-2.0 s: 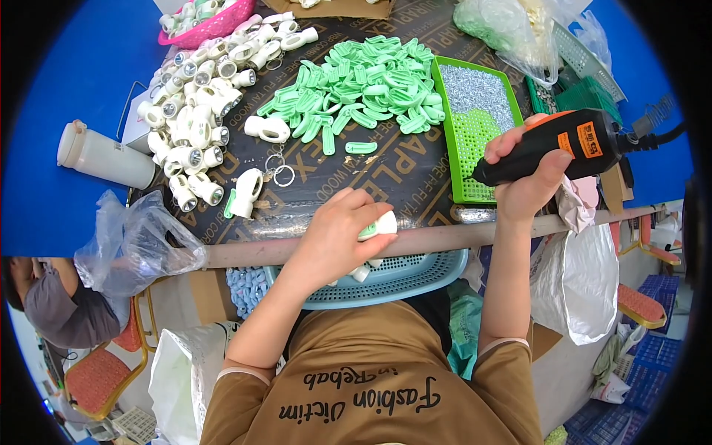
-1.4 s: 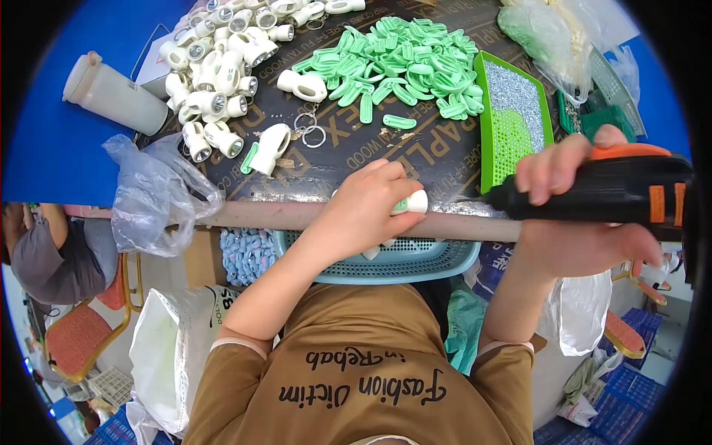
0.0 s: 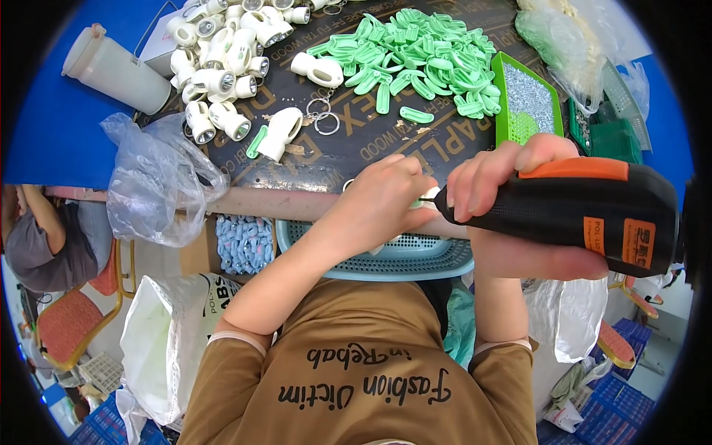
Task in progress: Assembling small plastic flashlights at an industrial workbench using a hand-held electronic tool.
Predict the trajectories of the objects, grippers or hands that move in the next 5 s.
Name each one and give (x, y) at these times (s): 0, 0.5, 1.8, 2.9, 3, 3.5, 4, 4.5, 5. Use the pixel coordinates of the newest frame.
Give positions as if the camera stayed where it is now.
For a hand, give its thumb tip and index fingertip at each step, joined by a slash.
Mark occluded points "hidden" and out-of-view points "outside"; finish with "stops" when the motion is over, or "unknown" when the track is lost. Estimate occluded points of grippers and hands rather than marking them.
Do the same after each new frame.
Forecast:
black and orange electric screwdriver: (562, 209) (564, 196) (582, 155) stops
white keychain flashlight: (422, 199) (420, 197) (417, 235) (402, 244) stops
white keychain flashlight: (317, 69) (317, 69) (317, 69) (330, 70) (356, 82) (420, 172) (425, 196) (422, 197) (412, 193)
mint green plastic cover: (416, 115) (416, 115) (416, 115) (434, 141) (441, 172) (449, 204) (438, 196) (423, 194) (414, 189)
left hand: (426, 215)/(422, 196) (425, 216)/(427, 192) (425, 250)/(450, 231) (321, 89)/(333, 61) (343, 102)/(365, 72) (407, 200)/(415, 175) (406, 201)/(428, 178) (410, 204)/(428, 182) (402, 208)/(413, 172)
right hand: (598, 306)/(531, 155) (616, 262)/(543, 136) (460, 236)/(430, 214) (432, 150)/(430, 134) (441, 169)/(443, 162) (459, 213)/(466, 207) (452, 210)/(456, 198) (445, 207)/(438, 195) (431, 206)/(428, 190)

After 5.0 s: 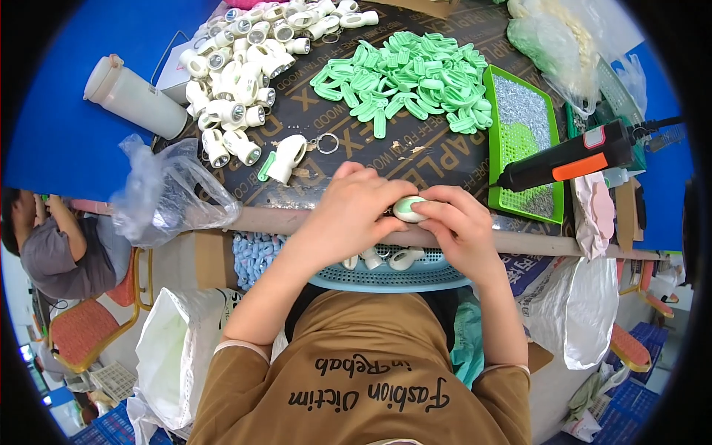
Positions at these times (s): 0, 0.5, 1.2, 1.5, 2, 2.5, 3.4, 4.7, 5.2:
black and orange electric screwdriver: (568, 158) (568, 158) (618, 202) (618, 197) (600, 177) (594, 177) (556, 205) (523, 206) (549, 185)
mint green plastic cover: (409, 205) (400, 208) (407, 212) (412, 215) (413, 219) (410, 217) (402, 217) stops
left hand: (400, 223)/(409, 190) (411, 229)/(410, 189) (421, 227)/(417, 204) (414, 231)/(406, 217) (409, 233)/(407, 216) (407, 231)/(404, 214) (409, 230)/(409, 209) (408, 230)/(414, 208) (412, 230)/(409, 213)
right hand: (428, 221)/(423, 206) (453, 216)/(463, 196) (610, 209)/(623, 159) (606, 184)/(623, 154) (605, 168)/(589, 143) (596, 161)/(584, 145) (621, 287)/(553, 138) (590, 285)/(503, 163) (616, 237)/(541, 126)

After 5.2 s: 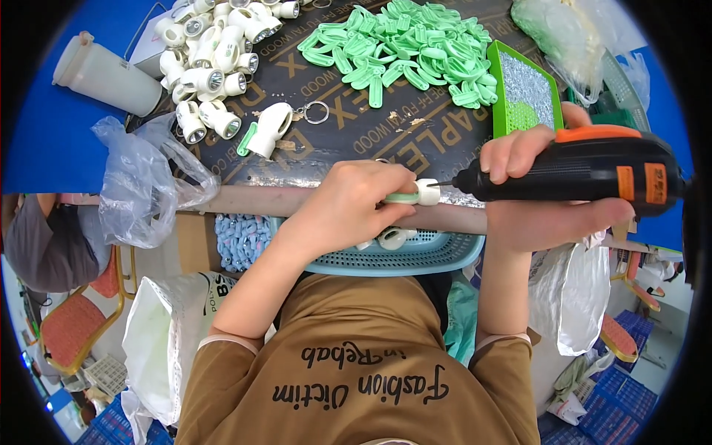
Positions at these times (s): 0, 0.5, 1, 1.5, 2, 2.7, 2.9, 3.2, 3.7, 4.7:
black and orange electric screwdriver: (573, 171) (571, 207) (564, 206) (560, 200) (563, 174) (587, 176) stops
white keychain flashlight: (415, 194) (419, 192) (416, 192) (417, 193) (416, 191) (439, 223) (446, 224) (449, 221) (445, 236) (385, 255)
mint green plastic cover: (402, 198) (407, 195) (404, 195) (406, 197) (404, 192) (421, 226) (433, 225) (436, 222) (413, 234) (382, 248)
left hand: (409, 209)/(406, 190) (414, 206)/(423, 177) (412, 205)/(422, 180) (412, 204)/(421, 184) (410, 205)/(420, 180) (434, 241)/(446, 165) (434, 244)/(448, 198) (431, 230)/(446, 195) (424, 206)/(467, 242) (393, 276)/(402, 239)
right hand: (633, 234)/(565, 106) (620, 289)/(566, 137) (611, 293)/(554, 148) (612, 286)/(547, 153) (619, 251)/(552, 108) (465, 244)/(455, 193) (464, 235)/(460, 203) (469, 226)/(458, 198) (500, 238)/(436, 197) (464, 217)/(450, 191)

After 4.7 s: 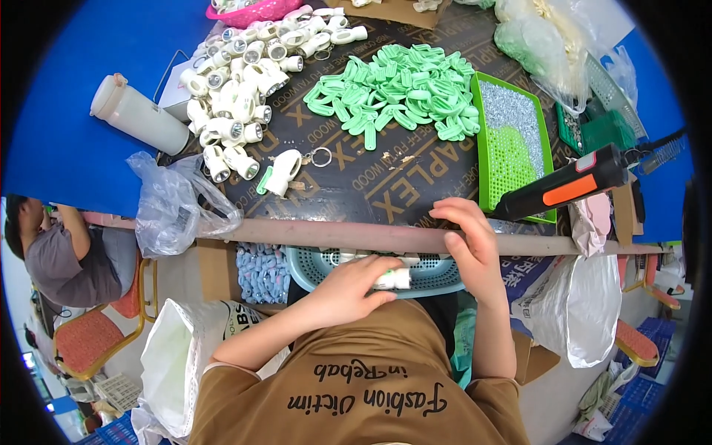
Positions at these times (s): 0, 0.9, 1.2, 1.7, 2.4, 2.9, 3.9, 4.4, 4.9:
black and orange electric screwdriver: (562, 186) (562, 186) (562, 186) (562, 186) (562, 186) (562, 186) (561, 193) (554, 156) (554, 156)
white keychain flashlight: (284, 171) (315, 180) (345, 174) (346, 163) (396, 218) (393, 219) (416, 220) stops
mint green plastic cover: (386, 274) (371, 276) stops
mint green plastic cover: hidden (428, 144) (435, 186) (426, 234) (401, 216) (393, 216) (409, 224) stops
left hand: (396, 297)/(403, 265) (298, 181)/(325, 163) (334, 190)/(353, 157) (355, 191)/(345, 152) (399, 235)/(403, 205) (398, 236)/(405, 207) (418, 237)/(424, 208) stops
right hand: (451, 239)/(438, 217) (442, 152)/(435, 137) (428, 189)/(432, 166) (440, 245)/(433, 221) (418, 228)/(412, 217) (419, 221)/(402, 214) (547, 218)/(570, 161) unknown

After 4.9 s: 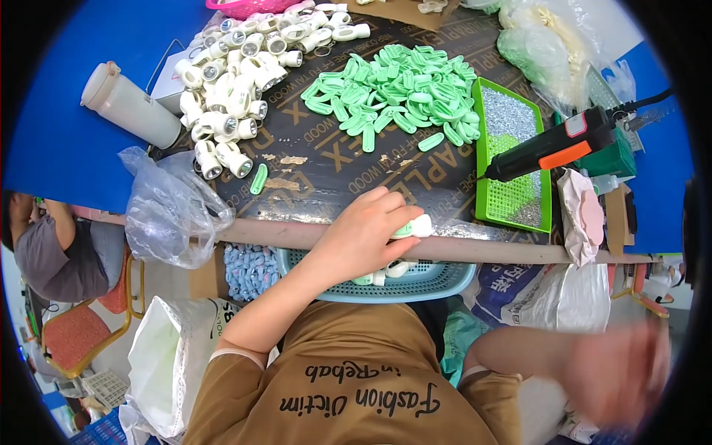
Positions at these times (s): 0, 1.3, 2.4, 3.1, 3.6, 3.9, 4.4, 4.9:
black and orange electric screwdriver: (552, 146) (576, 184) (571, 182) (604, 210) (608, 229) (616, 246) (626, 234) (619, 234)
left hand: (414, 241)/(420, 215) (413, 240)/(416, 214) (413, 239)/(416, 213) (404, 231)/(423, 202) (440, 220)/(450, 193) (490, 223)/(498, 201) (505, 174)/(499, 166) (508, 162)/(504, 156)
right hand: (620, 402)/(640, 382) (573, 164)/(573, 152) (561, 163)/(562, 151) (622, 207)/(605, 169) (643, 244)/(625, 184) (655, 279)/(643, 203) (659, 254)/(647, 198) (647, 249)/(633, 202)

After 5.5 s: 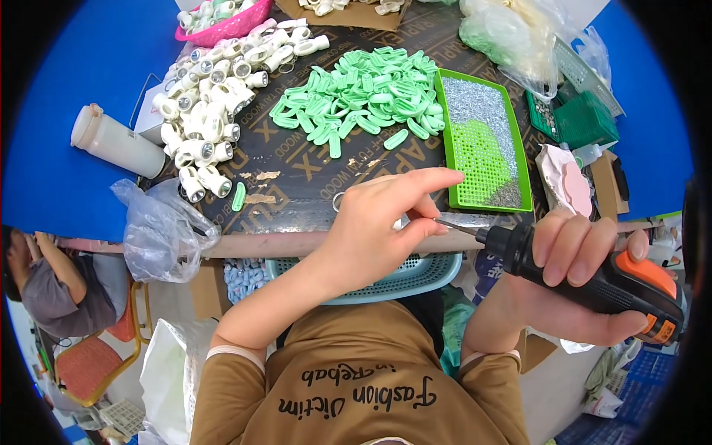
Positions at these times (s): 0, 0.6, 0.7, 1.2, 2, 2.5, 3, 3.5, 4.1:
black and orange electric screwdriver: (587, 276) (532, 229) (512, 214) (465, 214) (447, 207) (433, 222) (408, 221) (484, 136) (491, 109)
white keychain flashlight: (378, 220) (378, 220) (380, 221) (384, 224) (384, 224) (385, 224) (386, 222) (382, 226) (382, 249)
mint green plastic cover: (368, 225) (368, 225) (372, 225) (375, 228) (375, 228) (377, 227) (379, 225) (373, 226) (371, 254)
left hand: (431, 223)/(452, 174) (381, 236)/(387, 183) (383, 246)/(385, 208) (386, 236)/(385, 212) (385, 235)/(385, 214) (390, 236)/(382, 219) (391, 235)/(387, 212) (383, 240)/(385, 210) (387, 271)/(374, 230)
right hand: (633, 347)/(636, 247) (614, 318)/(583, 171) (605, 296)/(549, 154) (576, 284)/(479, 164) (561, 288)/(465, 159) (549, 298)/(454, 183) (543, 301)/(450, 176) (523, 127)/(514, 101) (410, 255)/(400, 227)

